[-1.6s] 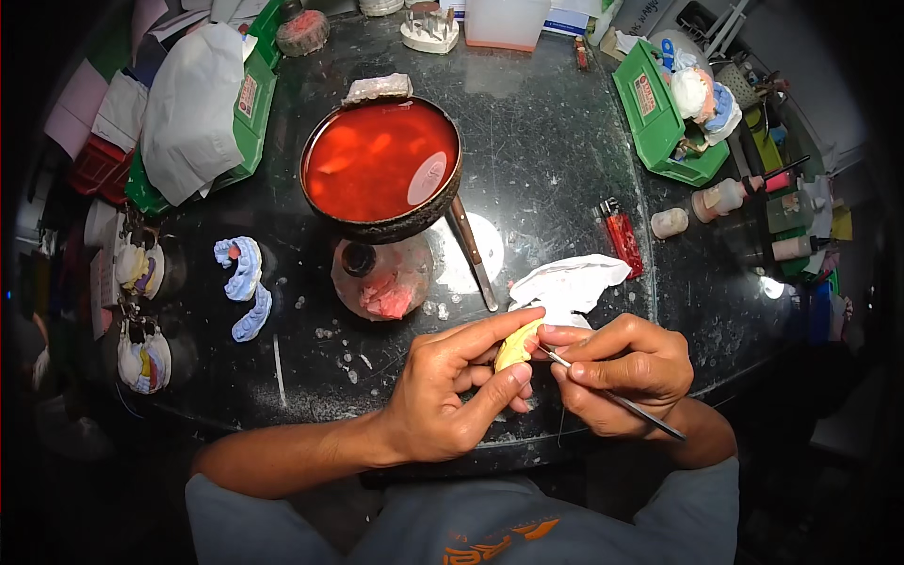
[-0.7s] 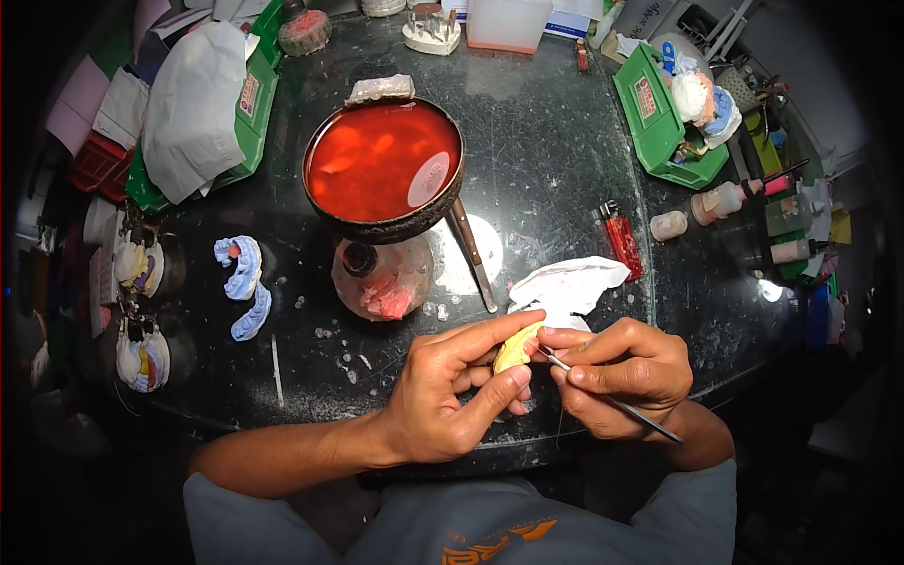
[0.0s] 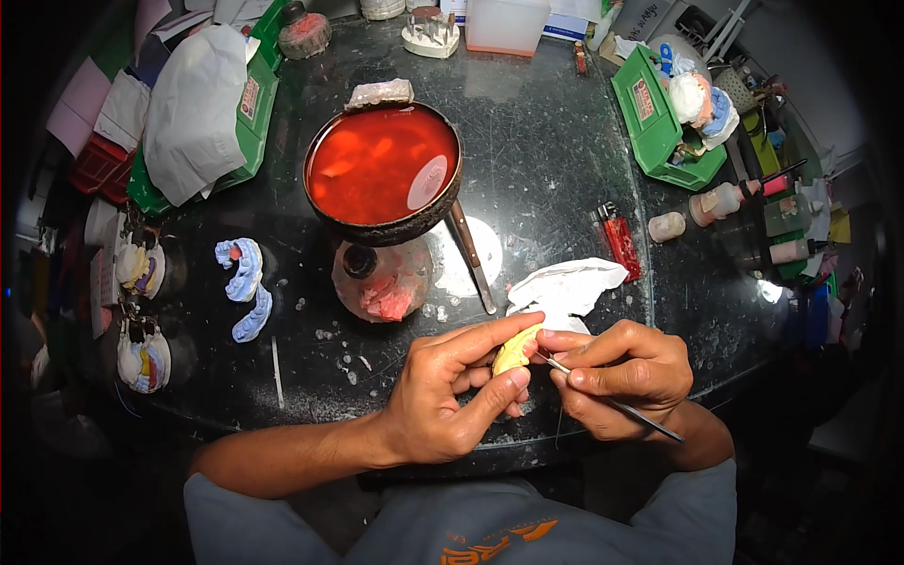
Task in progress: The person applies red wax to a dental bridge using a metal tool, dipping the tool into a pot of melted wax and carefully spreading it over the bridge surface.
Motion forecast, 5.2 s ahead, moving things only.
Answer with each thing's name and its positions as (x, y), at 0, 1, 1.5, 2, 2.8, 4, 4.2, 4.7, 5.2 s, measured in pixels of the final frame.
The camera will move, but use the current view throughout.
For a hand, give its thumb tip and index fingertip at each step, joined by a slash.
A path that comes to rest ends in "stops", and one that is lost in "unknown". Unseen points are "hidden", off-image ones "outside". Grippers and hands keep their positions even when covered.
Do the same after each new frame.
flat-handled metal scalpel: (612, 398) (608, 402) (609, 404) (608, 403) (606, 404) (603, 407) (601, 410) (597, 414) (623, 386)
left hand: (514, 375)/(536, 315) (515, 375)/(533, 315) (516, 377)/(535, 316) (516, 378)/(535, 315) (519, 379)/(535, 315) (509, 377)/(529, 317) (510, 377)/(526, 317) (507, 377)/(527, 316) (507, 354)/(530, 307)
right hand: (556, 383)/(566, 378) (555, 383)/(563, 380) (553, 389)/(565, 381) (555, 387)/(565, 382) (554, 389)/(563, 387) (552, 398)/(563, 393) (549, 400)/(562, 393) (550, 398)/(559, 397) (578, 360)/(592, 359)

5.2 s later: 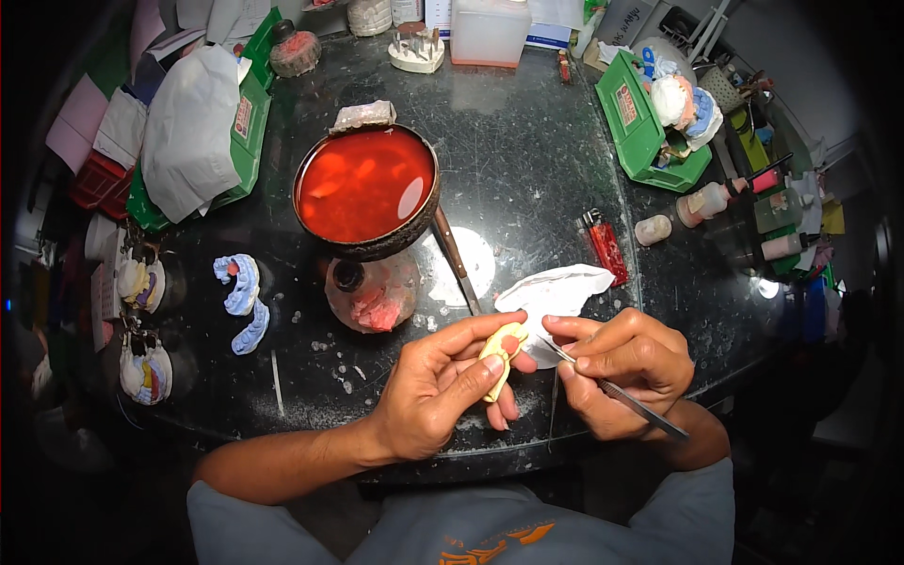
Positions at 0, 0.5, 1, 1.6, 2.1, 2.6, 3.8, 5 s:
yellow dental model with red wax: (503, 353) (497, 359) (498, 364) (503, 353) (510, 360) (509, 366) (530, 355) (526, 358)
flat-handled metal scalpel: (612, 388) (609, 423) (627, 391) (623, 381) (621, 388) (616, 404) (611, 401) (604, 425)
left hand: (497, 361)/(520, 315) (518, 391)/(508, 314) (522, 398)/(502, 317) (513, 373)/(502, 300) (521, 380)/(506, 326) (519, 391)/(498, 348) (518, 393)/(513, 354) (519, 407)/(525, 311)
right hand: (567, 364)/(579, 363) (555, 402)/(571, 410) (571, 383)/(589, 380) (565, 372)/(585, 368) (565, 367)/(586, 363) (558, 380)/(577, 375) (557, 372)/(572, 369) (547, 404)/(553, 399)

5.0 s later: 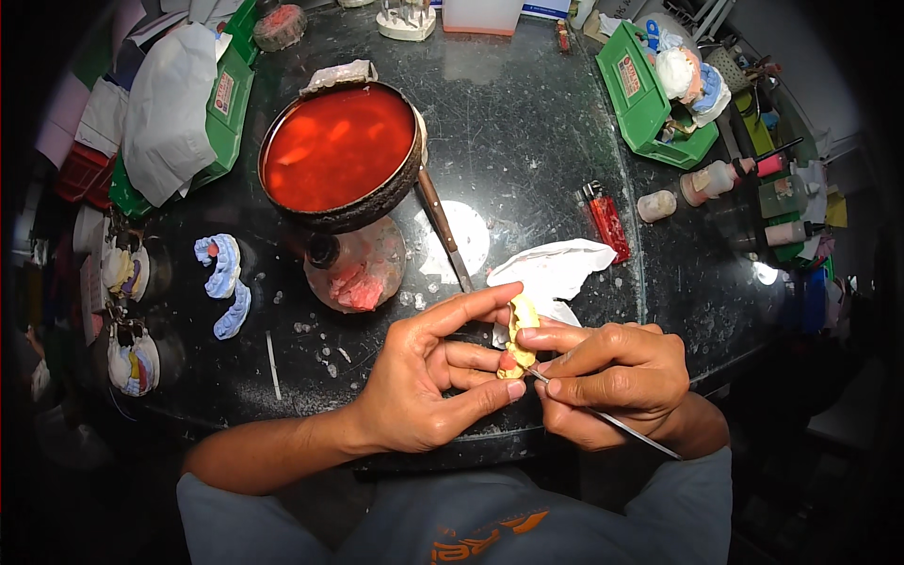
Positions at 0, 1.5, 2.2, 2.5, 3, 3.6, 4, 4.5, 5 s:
yellow dental model with red wax: (520, 339) (519, 359) (507, 344) (502, 340) (509, 343) (506, 343) (518, 380) (416, 405) (356, 370)
flat-handled metal scalpel: (603, 414) (609, 313) (594, 322) (591, 323) stops
thin double-ended metal wax spatula: (552, 395) (552, 395) (552, 395) (550, 400) (746, 325) (694, 252) (741, 247) (568, 79) (575, 153)
left hand: (512, 392)/(519, 289) (498, 399)/(529, 314) (503, 376)/(523, 301) (510, 371)/(518, 307) (505, 373)/(527, 308) (518, 375)/(539, 322) (525, 409)/(522, 373) (419, 442)/(425, 390) (366, 400)/(348, 341)
right hand: (542, 390)/(549, 385) (562, 283)/(571, 272) (599, 274)/(585, 267) (581, 370)/(559, 373) (659, 311)/(667, 285) (671, 216)/(668, 219) (697, 175)/(673, 169) (549, 80)/(537, 95) (640, 115)/(614, 122)

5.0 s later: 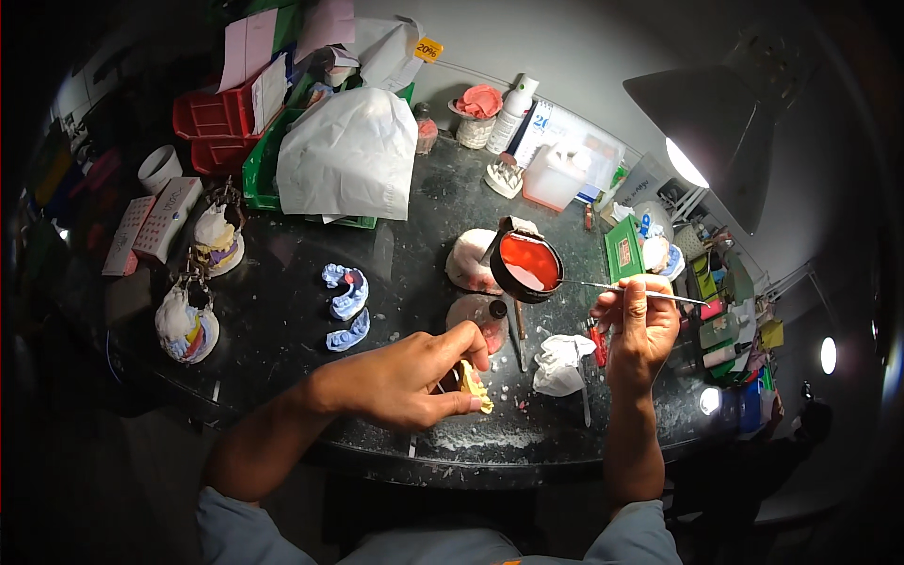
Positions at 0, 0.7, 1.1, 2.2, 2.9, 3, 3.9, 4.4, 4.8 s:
yellow dental model with red wax: (475, 387) (453, 366) (464, 368) (472, 376) (478, 385) (478, 386) (479, 386) (479, 385) (484, 375)
thin double-ended metal wax spatula: (629, 291) (587, 319) (592, 327) (581, 326) (572, 349) (572, 349) (569, 350) (573, 351) (593, 339)
left hand: (478, 408)/(473, 369) (454, 395)/(443, 363) (465, 397)/(458, 371) (479, 397)/(460, 343) (478, 413)/(471, 339) (478, 413)/(472, 340) unknown
right hand: (638, 282)/(626, 284) (592, 315)/(579, 312) (600, 322)/(586, 321) (583, 325)/(571, 321) (580, 348)/(564, 353) (577, 350)/(562, 353) (574, 350)/(560, 353) (579, 351)/(565, 356) (609, 347)/(596, 337)

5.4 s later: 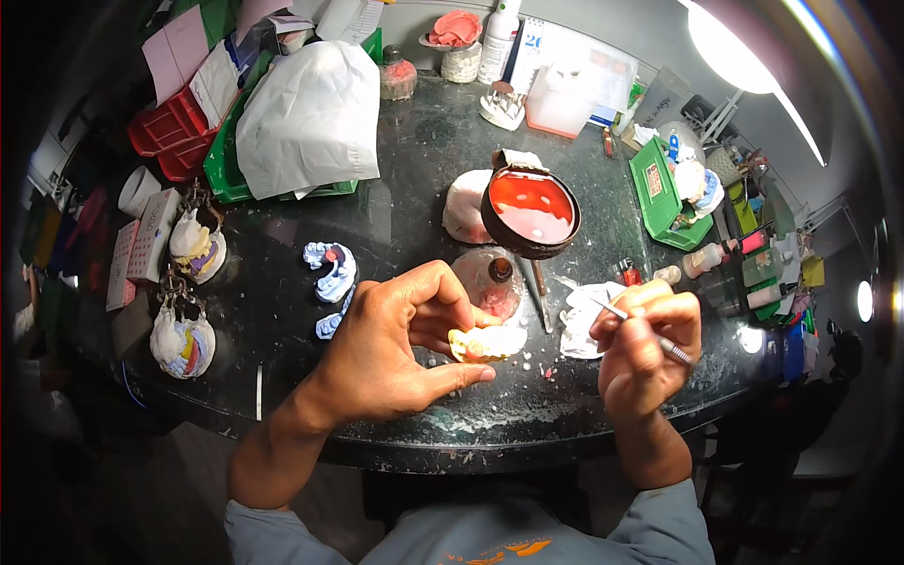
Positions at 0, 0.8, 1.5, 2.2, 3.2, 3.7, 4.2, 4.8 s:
thin double-ended metal wax spatula: (643, 329) (578, 401) (581, 385) (582, 384) (585, 387) (586, 386) (583, 345) (583, 360)
right hand: (632, 324)/(641, 315) (548, 387)/(564, 380) (557, 376)/(575, 376) (556, 376)/(578, 373) (560, 379)/(581, 373) (566, 379)/(583, 376) (560, 337)/(582, 334) (564, 353)/(587, 347)

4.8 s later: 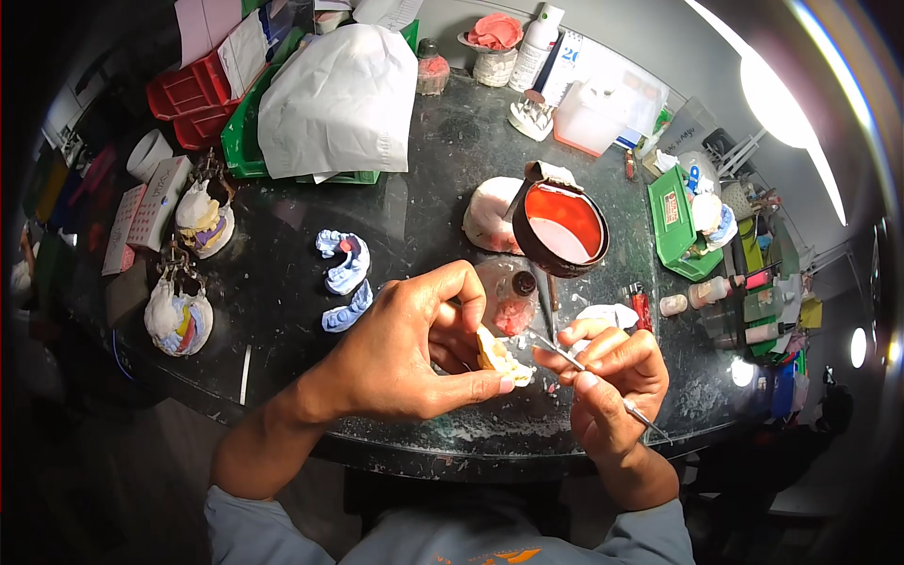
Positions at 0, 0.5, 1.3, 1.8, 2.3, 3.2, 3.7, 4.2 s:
thin double-ended metal wax spatula: (596, 383) (601, 371) (592, 398) (597, 356) (601, 360) (671, 303) (689, 304) (620, 381)
right hand: (579, 373)/(601, 369) (572, 362)/(594, 359) (573, 386)/(593, 387) (575, 357)/(599, 348) (573, 350)/(596, 340) (645, 291)/(652, 279) (653, 286)/(659, 274) (596, 363)/(616, 358)

